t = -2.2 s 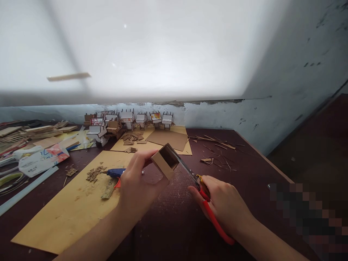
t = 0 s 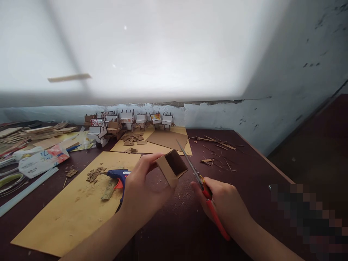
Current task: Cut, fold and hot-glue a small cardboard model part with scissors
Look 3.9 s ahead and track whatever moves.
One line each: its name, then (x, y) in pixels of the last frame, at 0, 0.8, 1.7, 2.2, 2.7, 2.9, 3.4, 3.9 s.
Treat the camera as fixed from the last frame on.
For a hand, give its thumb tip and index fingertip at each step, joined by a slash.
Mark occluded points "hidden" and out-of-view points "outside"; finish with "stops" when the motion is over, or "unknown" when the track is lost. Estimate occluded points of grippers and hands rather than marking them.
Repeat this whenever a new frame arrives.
small brown cardboard house model: (172, 167) (169, 170) (171, 172) (175, 169) (175, 172) (176, 172) (191, 187) (194, 183)
scissors with red and yellow handles: (203, 188) (211, 181) (206, 178) (203, 179) (203, 179) (202, 178) (207, 179) (207, 179)
left hand: (171, 178)/(164, 157) (174, 181)/(164, 158) (175, 175)/(167, 163) (173, 170)/(165, 179) (177, 184)/(176, 187) (178, 182)/(177, 187) (190, 200)/(190, 187) (181, 180)/(181, 178)
right hand: (192, 183)/(211, 198) (197, 176)/(211, 190) (199, 178)/(210, 185) (205, 185)/(203, 175) (203, 185)/(202, 172) (203, 183)/(203, 172) (190, 200)/(187, 172) (193, 192)/(191, 167)

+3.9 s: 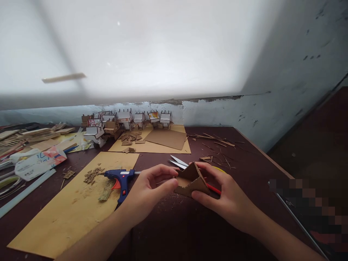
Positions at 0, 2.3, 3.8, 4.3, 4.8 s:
small brown cardboard house model: (191, 181) (146, 171) hidden (157, 164) (155, 166)
scissors with red and yellow handles: (206, 178) (195, 200) (191, 206) (203, 174) (203, 182)
left hand: (178, 179)/(178, 177) (153, 174)/(145, 159) unknown
right hand: (191, 191)/(189, 165) (180, 198)/(201, 214) (174, 202)/(200, 217) (196, 175)/(210, 185) (189, 183)/(198, 191)

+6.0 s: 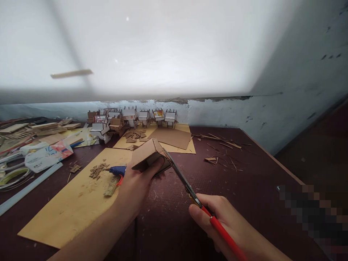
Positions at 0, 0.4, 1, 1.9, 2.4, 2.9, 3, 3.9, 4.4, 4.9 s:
small brown cardboard house model: (151, 155) (150, 155) (150, 155) (144, 149) (145, 150) (145, 151) (145, 151) (143, 148) (145, 151) (150, 156)
left hand: (162, 157)/(160, 167) (162, 158)/(160, 170) (163, 158)/(159, 170) (162, 153)/(154, 155) (162, 154)/(155, 156) (161, 156)/(155, 162) (160, 156)/(155, 160) (160, 152)/(152, 157) (163, 156)/(157, 159) (166, 161)/(162, 169)

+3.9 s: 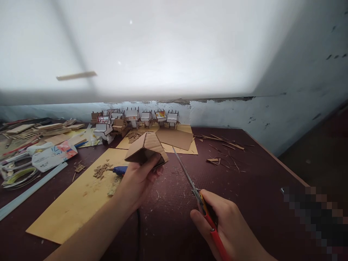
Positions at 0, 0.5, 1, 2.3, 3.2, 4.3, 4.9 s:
small brown cardboard house model: (147, 149) (149, 151) (153, 156) (150, 152) (160, 162) (158, 160) (153, 156)
left hand: (164, 153)/(156, 158) (166, 156)/(160, 160) (169, 162)/(165, 169) (168, 157)/(161, 161) (171, 169)/(166, 182) (174, 166)/(170, 177) (169, 160)/(165, 168)
right hand: (187, 211)/(207, 221) (184, 211)/(208, 224) (185, 206)/(205, 222) (184, 206)/(205, 224) (185, 206)/(206, 225) (186, 199)/(208, 219) (185, 208)/(210, 221)

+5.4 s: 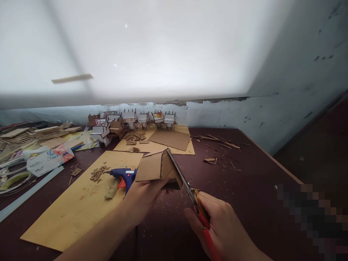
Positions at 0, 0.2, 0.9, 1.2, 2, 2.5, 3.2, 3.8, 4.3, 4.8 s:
small brown cardboard house model: (159, 167) (160, 168) (160, 172) (159, 165) (169, 170) (177, 175) (167, 167) (159, 164) stops
scissors with red and yellow handles: (197, 204) (197, 205) (198, 207) (210, 180) (232, 161) (215, 174) (214, 180) (206, 199) stops
left hand: (165, 186)/(165, 189) (166, 186)/(171, 192) (167, 189)/(170, 192) (174, 170)/(171, 179) (164, 176)/(172, 163) (170, 177)/(175, 164) (164, 159)/(165, 157) (158, 156)/(157, 157) stops
right hand: (182, 208)/(202, 222) (183, 205)/(201, 222) (183, 202)/(201, 221) (196, 174)/(213, 198) (217, 157)/(223, 175) (212, 179)/(220, 179) (201, 180)/(220, 191) (191, 204)/(214, 212) (190, 206)/(215, 213) (188, 203)/(215, 212)

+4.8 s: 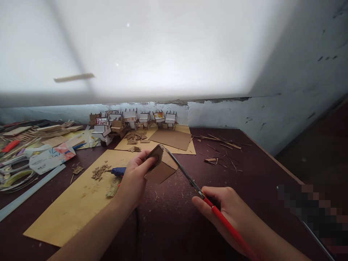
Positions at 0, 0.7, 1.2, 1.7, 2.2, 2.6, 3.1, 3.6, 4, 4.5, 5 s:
small brown cardboard house model: (161, 164) (161, 163) (160, 164) (170, 174) (169, 172) (168, 165) (172, 168) (177, 174) (175, 175) (173, 177) (168, 177)
scissors with red and yellow handles: (206, 199) (207, 197) (207, 202) (206, 201) (202, 198) (212, 177) (207, 182) (210, 187) (211, 198) (224, 165) (213, 175)
left hand: (160, 156)/(159, 156) (158, 155)/(158, 154) (157, 154)/(159, 153) (167, 162)/(168, 162) (167, 162)/(168, 162) (167, 164)/(163, 156) (168, 163)/(167, 153) (168, 165)/(166, 155) (168, 167)/(166, 156) (166, 167)/(168, 159) (165, 170)/(168, 167)
right hand: (189, 202)/(215, 212) (191, 198)/(210, 207) (190, 205)/(212, 213) (189, 203)/(205, 216) (186, 196)/(208, 211) (210, 179)/(220, 184) (207, 186)/(209, 184) (211, 191)/(212, 188) (218, 202)/(218, 203) (216, 168)/(229, 176) (201, 180)/(219, 186)

